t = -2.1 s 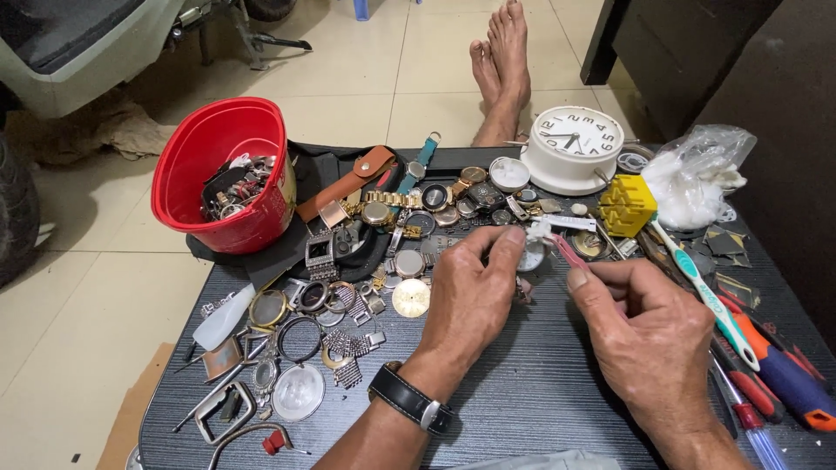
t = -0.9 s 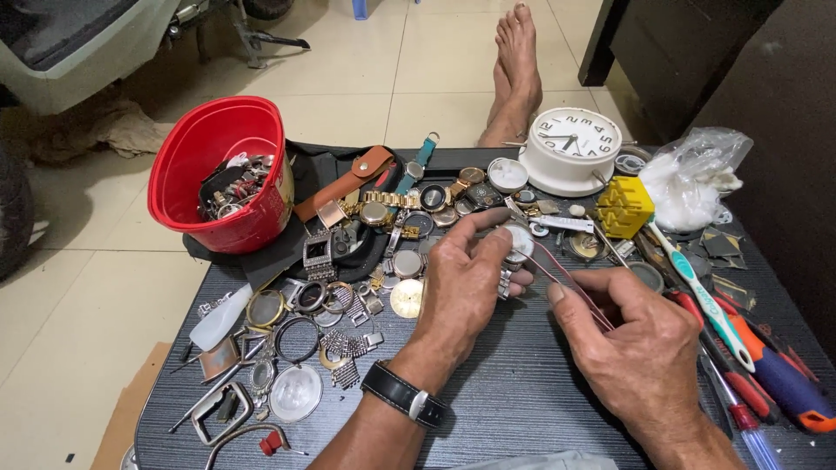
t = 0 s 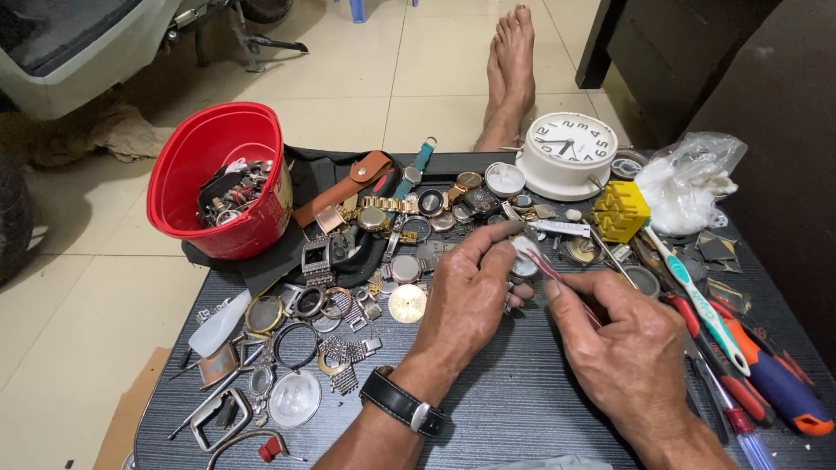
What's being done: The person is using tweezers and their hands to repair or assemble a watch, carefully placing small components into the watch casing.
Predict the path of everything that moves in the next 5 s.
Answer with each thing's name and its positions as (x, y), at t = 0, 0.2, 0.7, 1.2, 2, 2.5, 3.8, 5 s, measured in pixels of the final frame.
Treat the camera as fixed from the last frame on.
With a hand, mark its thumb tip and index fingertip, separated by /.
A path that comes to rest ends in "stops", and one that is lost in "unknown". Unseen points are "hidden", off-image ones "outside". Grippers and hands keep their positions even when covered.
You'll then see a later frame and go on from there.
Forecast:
left hand: (508, 250)/(523, 229) (502, 247)/(516, 224) (502, 263)/(509, 221) (500, 258)/(509, 223) (502, 242)/(504, 219) (508, 244)/(508, 222) (501, 238)/(516, 225) (513, 247)/(517, 231)

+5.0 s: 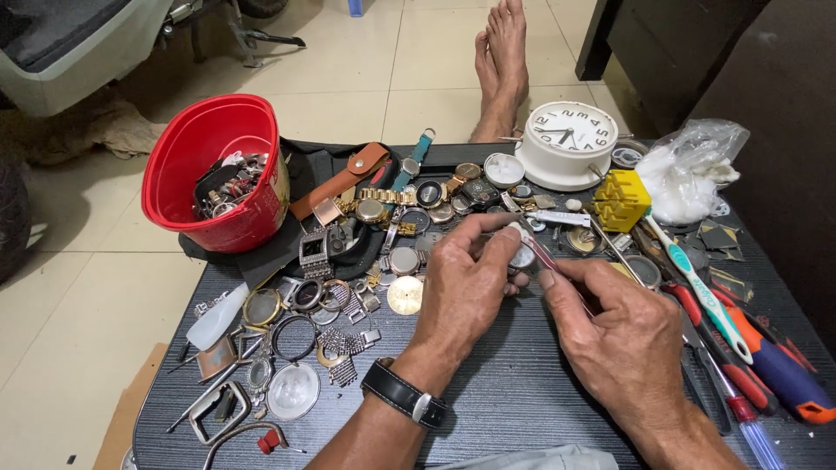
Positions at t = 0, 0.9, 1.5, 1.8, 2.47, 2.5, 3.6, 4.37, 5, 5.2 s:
silver watch with white dial: (519, 251) (516, 245) (513, 247) (514, 250) (514, 249) (514, 249) (505, 238) (508, 243) (514, 245) (509, 240)
left hand: (513, 239)/(517, 222) (504, 232)/(513, 217) (513, 237)/(509, 222) (512, 238)/(511, 224) (492, 213)/(519, 225) (495, 213)/(521, 226) (511, 238)/(500, 216) (491, 224)/(508, 218) (505, 230)/(509, 223) (498, 228)/(503, 218)

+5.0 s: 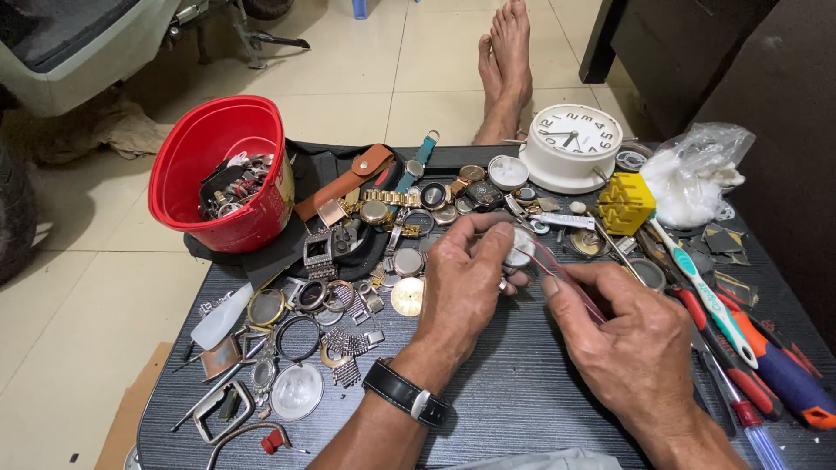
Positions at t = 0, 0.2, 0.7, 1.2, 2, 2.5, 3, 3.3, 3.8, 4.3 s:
left hand: (509, 232)/(513, 224) (502, 229)/(507, 219) (514, 236)/(519, 229) (501, 229)/(510, 223) (488, 228)/(511, 216) (493, 231)/(511, 216) (501, 236)/(515, 220) (505, 229)/(523, 240) (487, 227)/(508, 214) (504, 231)/(526, 239)

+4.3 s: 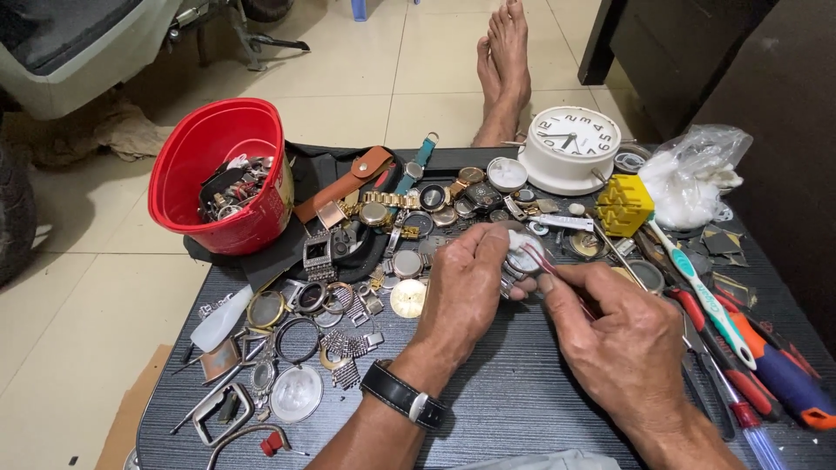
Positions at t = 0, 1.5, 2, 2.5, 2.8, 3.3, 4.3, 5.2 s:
small white cotton wad: (517, 242) (519, 242) (513, 244) (521, 233) (527, 243) (528, 235) (527, 236) (527, 228)
left hand: (504, 233)/(526, 241) (513, 235)/(517, 227) (506, 228)/(518, 227) (504, 222)/(522, 231) (493, 227)/(510, 218) (499, 232)/(514, 220) (493, 227)/(508, 216) (505, 234)/(518, 225)

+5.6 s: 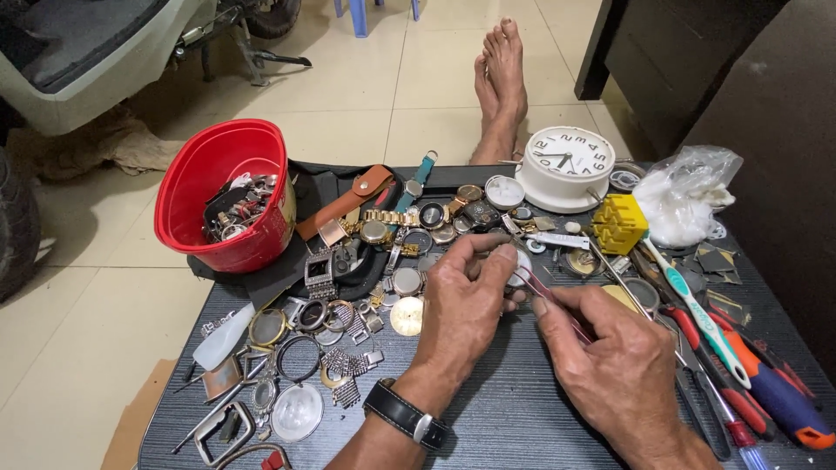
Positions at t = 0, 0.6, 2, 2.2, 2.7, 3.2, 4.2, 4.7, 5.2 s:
pink tweezers: (553, 302) (554, 300) (559, 301) (568, 275) (542, 207) (540, 207) (519, 197) (564, 238) (568, 278)
silver watch with white dial: (516, 268) (518, 273) (506, 260) (505, 260) (508, 262) (506, 263) (508, 264) (507, 260) (506, 245)
small white cotton wad: (517, 260) (523, 264) (516, 267) (533, 247) (512, 192) stops
left hand: (513, 257)/(512, 244) (514, 263)/(516, 251) (486, 249)/(500, 235) (486, 247)/(499, 238) (479, 247)/(496, 240) (481, 248)/(495, 241) (485, 249)/(497, 244) (489, 255)/(500, 238) (510, 251)/(484, 211)
right hand: (545, 313)/(549, 300) (548, 311)/(547, 298) (553, 314)/(555, 304) (573, 290)/(580, 284) (540, 216)/(549, 215) (538, 216)/(551, 212) (520, 202)/(528, 206) (546, 231)/(557, 232) (562, 294)/(575, 280)

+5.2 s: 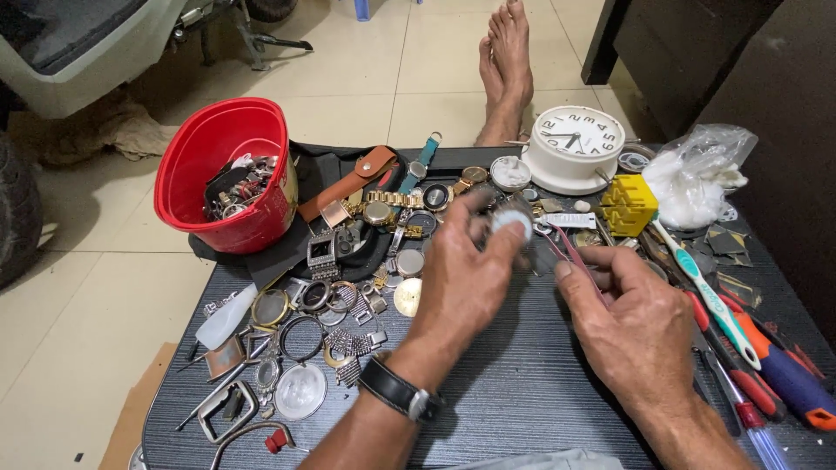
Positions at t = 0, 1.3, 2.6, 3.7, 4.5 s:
pink tweezers: (575, 261) (561, 265) (563, 256) (567, 276) (549, 271)
silver watch with white dial: (512, 227) hidden hidden (445, 177) (445, 177)
rose-gold watch: (473, 175) (473, 175) (469, 115) (508, 260) (513, 267)
left hand: (516, 232)/(489, 192) (448, 153)/(452, 157) (468, 111)/(460, 115) (492, 241)/(524, 247) (498, 242)/(521, 256)

